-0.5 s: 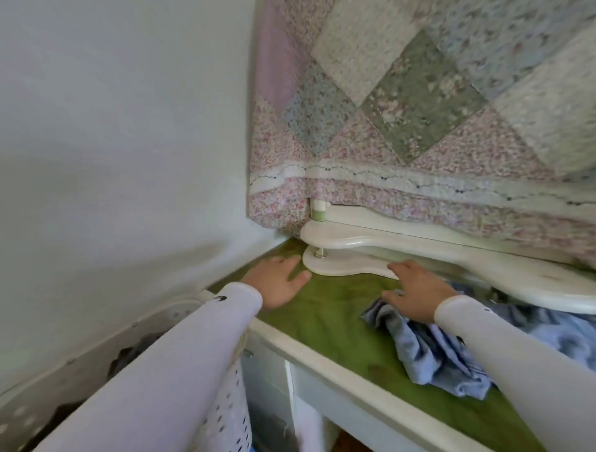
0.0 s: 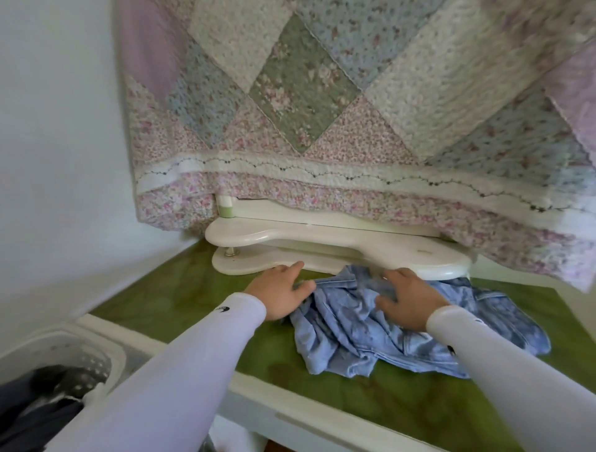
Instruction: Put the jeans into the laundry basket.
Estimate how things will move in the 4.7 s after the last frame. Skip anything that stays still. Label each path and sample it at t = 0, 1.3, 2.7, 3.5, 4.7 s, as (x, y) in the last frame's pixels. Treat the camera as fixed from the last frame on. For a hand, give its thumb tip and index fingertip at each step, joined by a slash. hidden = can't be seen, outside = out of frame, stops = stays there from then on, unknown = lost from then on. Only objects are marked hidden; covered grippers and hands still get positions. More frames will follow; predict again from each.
light blue denim jeans: (391, 328) (362, 282) (222, 185) outside outside
left hand: (314, 281)/(303, 259) (318, 230)/(324, 223) (181, 142)/(187, 128) outside outside
right hand: (375, 296)/(381, 268) (360, 333)/(383, 251) (196, 200)/(248, 165) outside outside

